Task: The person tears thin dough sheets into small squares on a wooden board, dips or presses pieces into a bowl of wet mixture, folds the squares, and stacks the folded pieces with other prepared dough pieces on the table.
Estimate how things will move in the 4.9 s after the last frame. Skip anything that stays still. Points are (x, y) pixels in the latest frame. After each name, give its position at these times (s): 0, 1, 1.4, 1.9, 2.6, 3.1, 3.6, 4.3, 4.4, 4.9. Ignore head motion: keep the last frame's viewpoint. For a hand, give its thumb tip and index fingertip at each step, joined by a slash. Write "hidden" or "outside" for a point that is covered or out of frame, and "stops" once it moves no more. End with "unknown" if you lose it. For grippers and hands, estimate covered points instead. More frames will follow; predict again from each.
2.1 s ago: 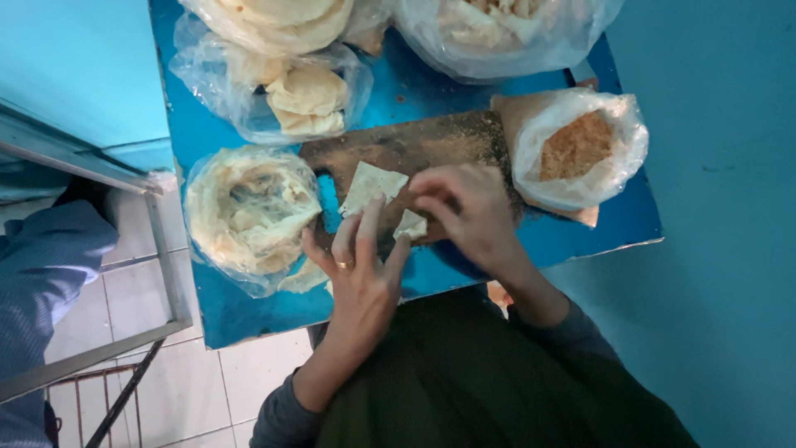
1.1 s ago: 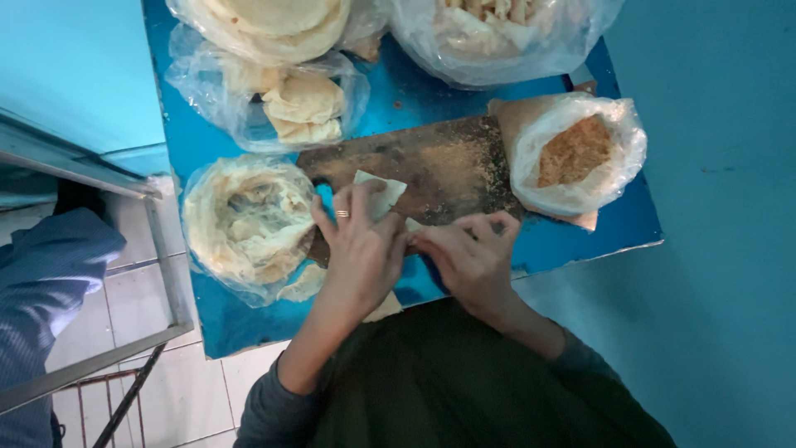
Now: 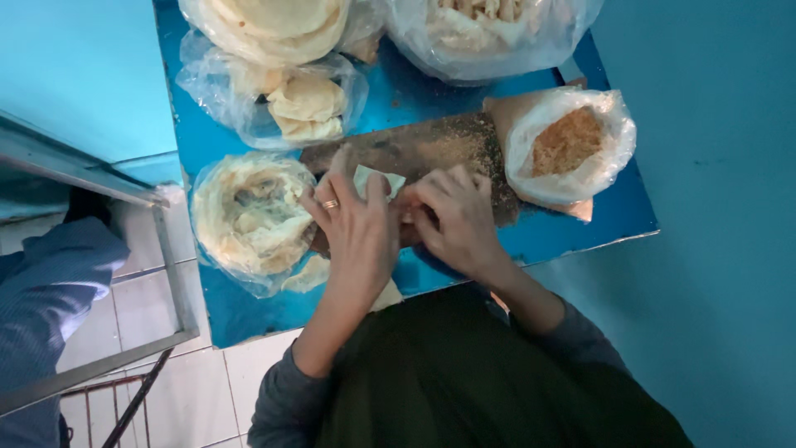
small dough wrapper roll: (400, 212) (398, 236) (409, 229) (409, 229) (256, 296) (257, 281) (305, 276) (354, 260) (362, 256) (393, 260)
left hand: (389, 208)/(380, 184) (401, 243)/(399, 219) (398, 236)/(392, 227) (405, 246)/(402, 225) (263, 303)/(241, 298) (253, 291)/(225, 281) (307, 284)/(266, 262) (358, 267)/(328, 234) (366, 266)/(338, 232) (387, 268)/(351, 222)
right hand: (413, 211)/(406, 199) (410, 233)/(407, 200) (422, 217)/(421, 189) (418, 221)/(411, 197) (361, 194)/(316, 178) (310, 214)/(279, 195) (362, 251)/(309, 260) (394, 251)/(364, 246) (403, 249)/(377, 245) (432, 236)/(410, 214)

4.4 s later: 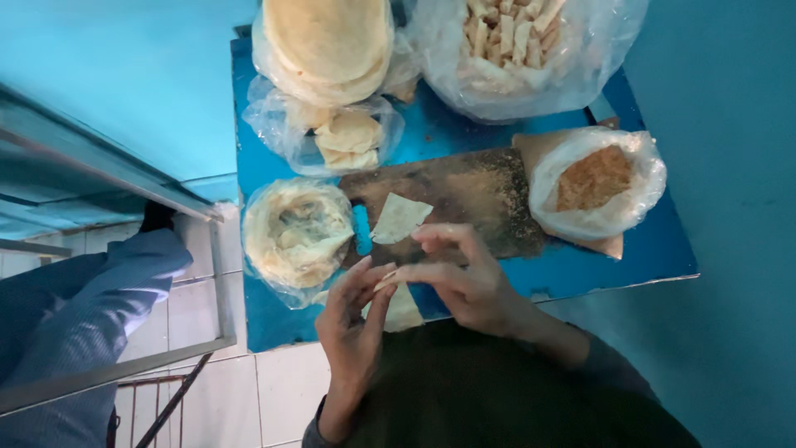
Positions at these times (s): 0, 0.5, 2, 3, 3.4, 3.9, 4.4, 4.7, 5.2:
small dough wrapper roll: (386, 281) (416, 287) hidden hidden hidden hidden hidden hidden hidden
thin dough wrapper piece: (399, 218) (399, 218) (399, 218) (399, 218) (437, 209) (413, 252) (397, 253) (406, 253) (413, 252)
left hand: (390, 292)/(365, 258) (410, 295)/(378, 249) (399, 262)/(390, 235) (383, 242)/(383, 228) (410, 221)/(416, 209) (384, 275)/(380, 253) (371, 273)/(367, 262) (376, 272)/(373, 269) (391, 269)/(389, 249)
right hand: (425, 277)/(399, 273) (454, 267)/(432, 245) (566, 15)/outside (593, 203)/(588, 177) (586, 221)/(580, 197) (520, 216)/(544, 195) (415, 269)/(399, 250) (441, 255)/(431, 230) (440, 256)/(439, 222)

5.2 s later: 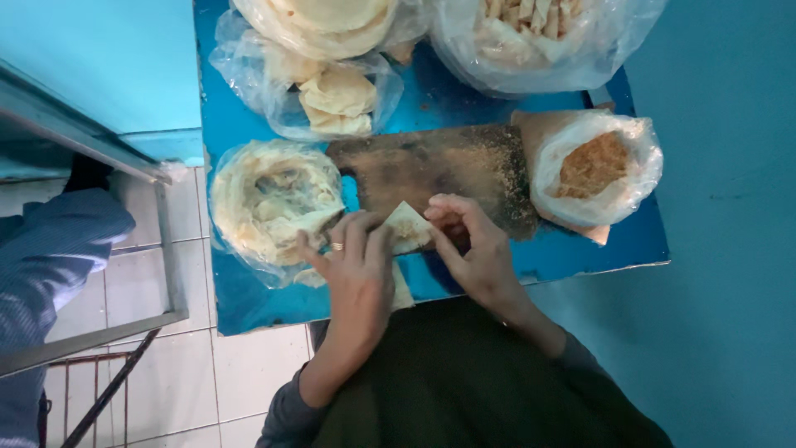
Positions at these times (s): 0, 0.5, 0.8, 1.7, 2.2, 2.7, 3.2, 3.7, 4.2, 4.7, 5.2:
left hand: (383, 245)/(383, 224) (374, 255)/(376, 237) (385, 260)/(393, 219) (390, 252)/(393, 228) (389, 251)/(392, 228) (396, 239)/(392, 229) (395, 227)/(388, 207) (388, 239)/(387, 223) (394, 232)/(390, 216) (393, 240)/(389, 228) (399, 231)/(393, 214)
right hand: (434, 233)/(436, 198) (437, 235)/(439, 205) (434, 237)/(437, 207) (427, 237)/(426, 223) (421, 259)/(413, 231) (417, 247)/(418, 230) (411, 229)/(416, 217) stops

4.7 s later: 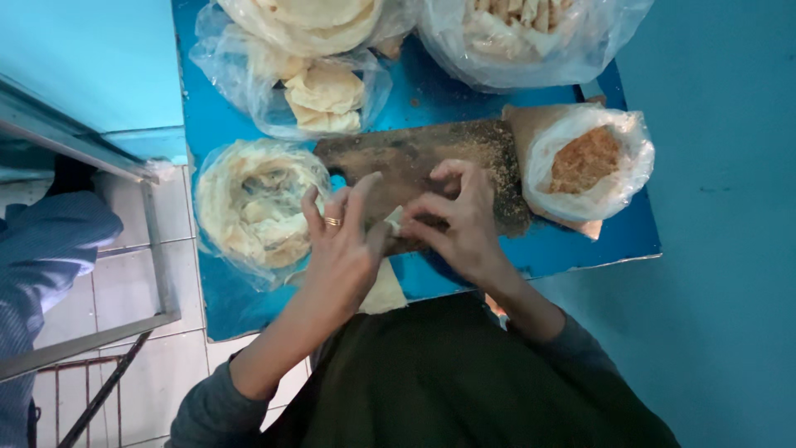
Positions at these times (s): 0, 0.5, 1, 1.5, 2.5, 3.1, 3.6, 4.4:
thin dough wrapper piece: (396, 221) (394, 220) (397, 218) (390, 213) (428, 264) (420, 268) (434, 284) (423, 287)
left hand: (385, 240)/(380, 227) (390, 230)/(384, 213) (387, 231)/(388, 219) (351, 220)/(345, 184) (438, 284)/(433, 254) (422, 278)/(433, 256) (422, 289)/(434, 274) (411, 288)/(415, 280)
right hand: (406, 232)/(406, 221) (405, 228)/(407, 217) (405, 219)/(408, 204) (401, 206)/(408, 197) (440, 268)/(425, 270) (456, 238)/(446, 208) (449, 262)/(438, 257) (439, 291)/(432, 276)

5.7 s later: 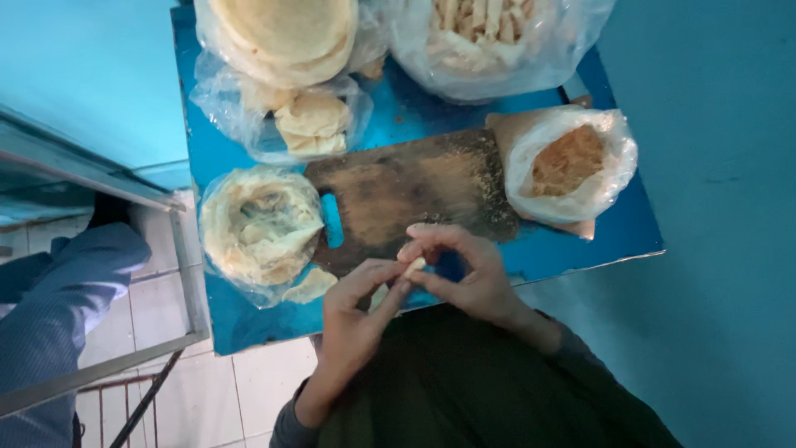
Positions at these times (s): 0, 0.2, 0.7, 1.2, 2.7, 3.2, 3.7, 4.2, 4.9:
stack of cut dough wrappers: (379, 299) (379, 299) (379, 299) (379, 299) (441, 211) (398, 218) (391, 211) (401, 201) (357, 233)
torn dough scrap: (310, 286) (310, 286) (310, 286) (310, 286) (295, 276) (299, 283) (303, 289) stops
left hand: (404, 288)/(404, 269) (405, 279)/(396, 254) (377, 285)/(339, 245) (232, 322)/(185, 328) (303, 287)/(286, 279) (351, 282)/(343, 262) (375, 231)/(400, 220) (399, 229)/(409, 217) (359, 242)/(360, 229)
right hand: (419, 277)/(414, 229) (414, 271)/(407, 230) (510, 18)/outside (444, 227)/(437, 211) (444, 217)/(441, 185) (424, 201)/(412, 171) (427, 239)/(426, 220) (424, 224)/(432, 194) (427, 210)/(427, 189)

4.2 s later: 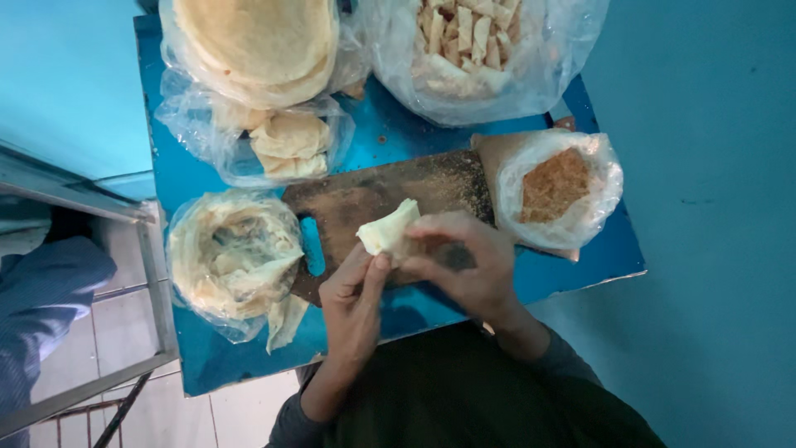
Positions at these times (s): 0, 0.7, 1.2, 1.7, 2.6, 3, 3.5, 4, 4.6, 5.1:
stack of cut dough wrappers: (388, 230) (341, 247) (316, 286) (356, 265) (357, 250) (356, 247) (353, 257) (303, 270) (274, 294) (342, 276)
single thin dough square: hidden (398, 247) (408, 265) (381, 307) (382, 261) (401, 257) (399, 270) (413, 273) (353, 237) (357, 237)
left hand: (385, 259)/(396, 245) (343, 272)/(344, 257) (324, 325)/(313, 299) (368, 308)/(371, 293) (377, 284)/(377, 266) (381, 282)/(376, 262) (371, 288)/(366, 280) (301, 304)/(304, 300) (274, 328)/(277, 321) (349, 318)/(352, 295)
right hand: (412, 255)/(420, 225) (414, 237)/(414, 215) (427, 261)/(430, 240) (392, 326)/(394, 292) (399, 279)/(408, 251) (411, 257)/(420, 237) (419, 263)/(427, 238) (421, 258)/(410, 229) (366, 267)/(350, 236) (376, 307)/(375, 276)

